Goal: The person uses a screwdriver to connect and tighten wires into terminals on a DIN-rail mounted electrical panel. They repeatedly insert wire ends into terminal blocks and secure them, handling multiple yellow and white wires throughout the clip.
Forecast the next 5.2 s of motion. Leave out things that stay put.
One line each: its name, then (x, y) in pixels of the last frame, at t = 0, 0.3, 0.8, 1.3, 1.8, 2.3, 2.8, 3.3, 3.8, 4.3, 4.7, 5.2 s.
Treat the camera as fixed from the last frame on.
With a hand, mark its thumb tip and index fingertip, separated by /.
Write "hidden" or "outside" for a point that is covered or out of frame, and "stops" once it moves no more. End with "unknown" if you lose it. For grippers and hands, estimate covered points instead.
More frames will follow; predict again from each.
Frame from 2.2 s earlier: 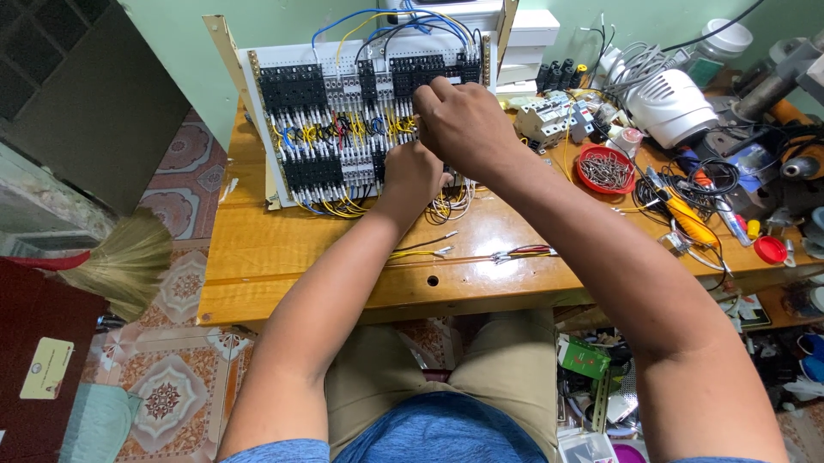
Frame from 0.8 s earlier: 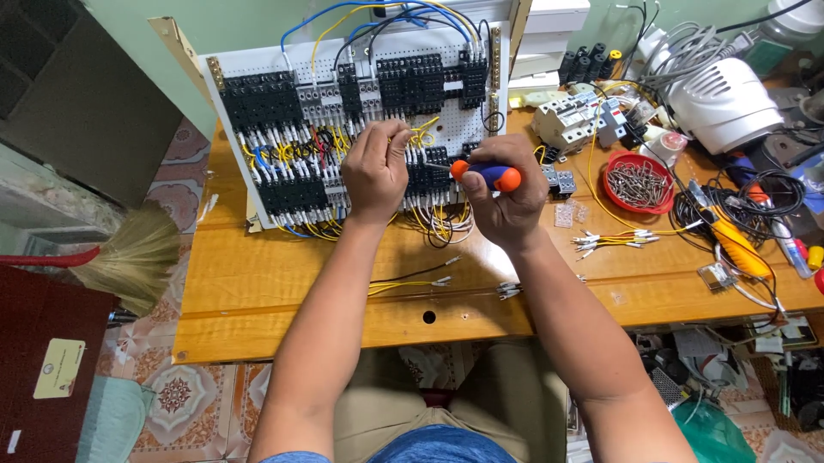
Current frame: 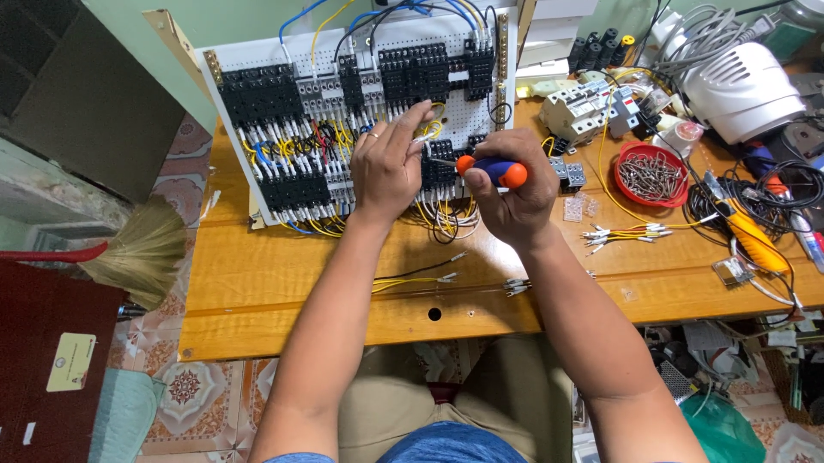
orange and blue screwdriver: (484, 168) (485, 168) (482, 170) (448, 195) (434, 203) (437, 193) (439, 182) (440, 183) (456, 183) (453, 184) stops
yellow jumper wire with white ends: (436, 107) (438, 121) (422, 115) (410, 124) (408, 127) (408, 129) (401, 113) (393, 110) stops
left hand: (418, 137)/(425, 106) (422, 130)/(423, 101) (409, 124)/(419, 112) (405, 130)/(415, 136) (397, 134)/(408, 139) (401, 136)/(412, 140) (390, 133)/(407, 130) (390, 132)/(400, 120) stops
right hand: (471, 172)/(479, 151) (473, 170)/(478, 150) (470, 174)/(479, 153) (432, 195)/(438, 187) (417, 213)/(415, 209) (439, 186)/(429, 178) (433, 200)/(420, 195) (437, 209)/(426, 194) (447, 207)/(440, 186) (435, 204)/(433, 173) (443, 202)/(432, 182) (446, 200)/(440, 189)

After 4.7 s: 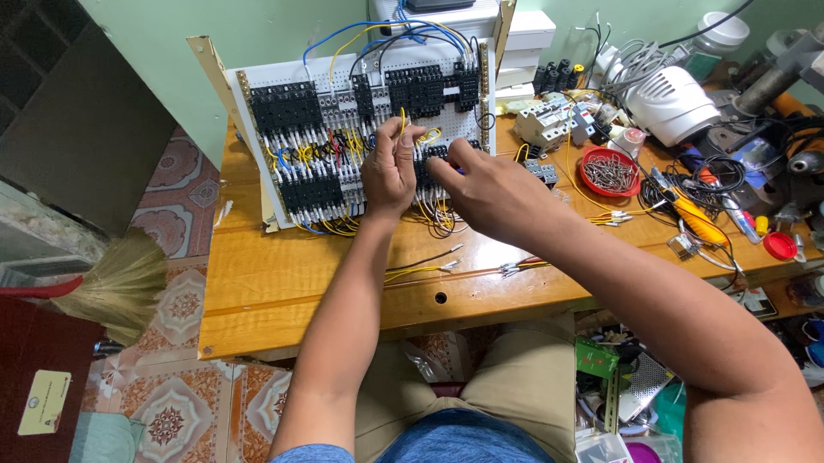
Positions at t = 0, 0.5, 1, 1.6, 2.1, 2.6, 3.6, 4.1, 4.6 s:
orange and blue screwdriver: (457, 170) (454, 169) (451, 169) (513, 176) (563, 281) (569, 293) (577, 307) (592, 302) (605, 308)
yellow jumper wire with white ends: (403, 114) (402, 115) (404, 115) (412, 118) (542, 254) (559, 265) (563, 273) (546, 294) (561, 295)
left hand: (404, 136)/(408, 123) (403, 137)/(407, 122) (405, 137)/(408, 123) (407, 139)/(415, 134) (540, 266)/(541, 265) (536, 291)/(535, 286) (536, 294)/(542, 297) (539, 308)/(542, 315) (535, 311)/(549, 298)
right hand: (452, 184)/(440, 169) (454, 183)/(448, 174) (457, 185)/(448, 175) (501, 179)/(512, 150) (545, 267)/(537, 265) (538, 280)/(540, 280) (539, 287)/(547, 295) (553, 281)/(562, 294) (557, 286)/(567, 293)

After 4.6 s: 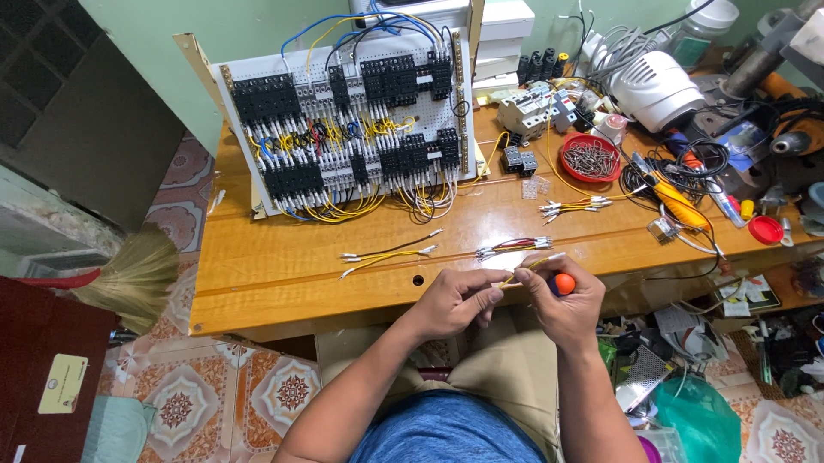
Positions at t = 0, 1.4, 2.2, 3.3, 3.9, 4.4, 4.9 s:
orange and blue screwdriver: (560, 284) (560, 287) (545, 294) (557, 296) (574, 280) (612, 280) (610, 281)
yellow jumper wire with white ends: (521, 273) (510, 280) (502, 291) (506, 290) (498, 270) (521, 237) (394, 256)
left hand: (497, 289)/(513, 276) (495, 291)/(508, 281) (494, 290)/(495, 294) (495, 295)/(497, 298) (465, 275)/(470, 273) (483, 251)/(485, 247) (370, 253)/(371, 251)
right hand: (516, 264)/(525, 270) (520, 270)/(524, 268) (507, 294)/(509, 291) (518, 285)/(525, 283) (543, 261)/(544, 256) (583, 258)/(583, 255) (583, 256)/(582, 257)

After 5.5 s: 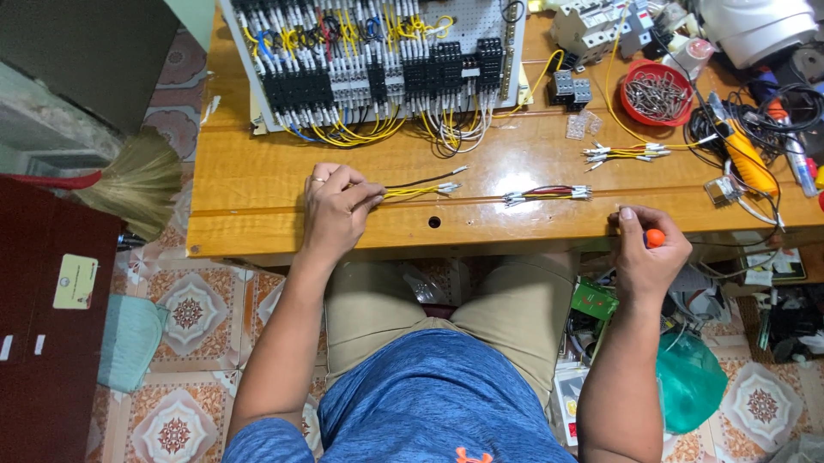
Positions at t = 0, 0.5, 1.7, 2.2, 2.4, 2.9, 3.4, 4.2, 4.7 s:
orange and blue screwdriver: (653, 239) (653, 239) (500, 53) (475, 67) (449, 71) hidden hidden (457, 56) (446, 58)
left hand: (382, 194)/(381, 191) (338, 171)/(339, 163) (437, 33)/outside (428, 26)/(448, 26) (434, 29)/(446, 26) (439, 32)/(448, 24) (440, 28)/(444, 18) (432, 23)/outside (425, 25)/(438, 0)
right hand: (628, 209)/(625, 212) (629, 209)/(627, 213) (461, 45)/(487, 44) (446, 59)/(465, 63) (441, 84)/(442, 93) (429, 77)/(429, 72) (437, 100)/(423, 88) (449, 78)/(445, 66) (447, 72)/(458, 56)

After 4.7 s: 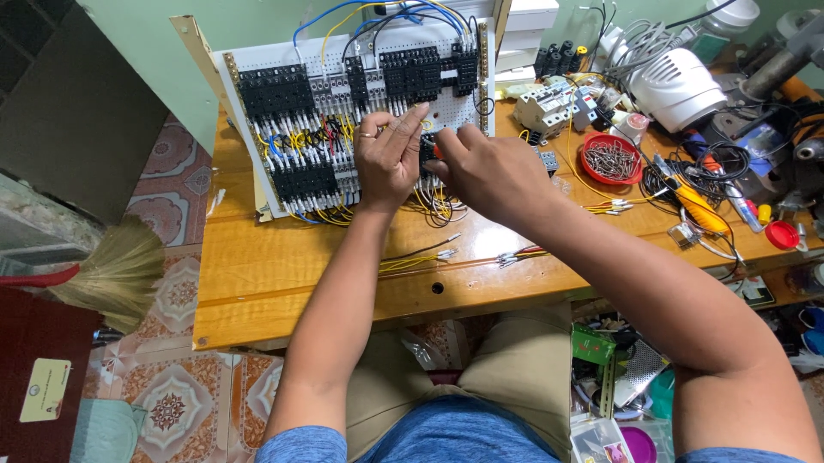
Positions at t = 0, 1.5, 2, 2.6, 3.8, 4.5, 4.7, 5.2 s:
orange and blue screwdriver: (439, 152) hidden (442, 155) (580, 275) (565, 319) (569, 323) (574, 316) (573, 316)
short yellow jumper wire with white ends: (424, 125) (424, 124) (468, 171) (533, 239) (531, 310) stops
left hand: (417, 126)/(426, 107) (415, 127)/(425, 109) (417, 126)/(426, 109) (526, 224)/(552, 237) (529, 308)/(528, 313) stops
right hand: (442, 163)/(450, 149) (450, 169)/(446, 160) (449, 171)/(443, 168) (574, 257)/(553, 244) (542, 314)/(548, 313) (544, 317)/(547, 316) (549, 309)/(551, 305) (548, 308)/(550, 306)

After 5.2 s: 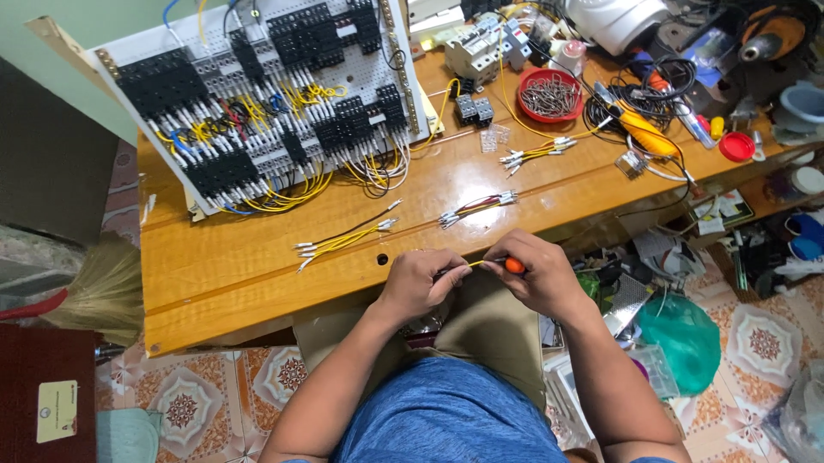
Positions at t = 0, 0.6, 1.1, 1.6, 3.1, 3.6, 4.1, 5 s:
orange and blue screwdriver: (512, 266) (572, 224) (572, 226) (578, 222) hidden hidden hidden (353, 127)
short yellow jumper wire with white ends: (475, 264) (481, 207) (481, 207) (481, 209) (481, 209) (481, 209) (481, 209) hidden
left hand: (467, 269)/(466, 270) (464, 214)/(460, 211) (469, 211)/(466, 208) (475, 221)/(476, 210) (629, 350)/(629, 360) (588, 312)/(578, 331) (435, 201)/(439, 217) (327, 97)/(326, 98)
right hand: (488, 262)/(490, 261) (541, 210)/(551, 198) stops

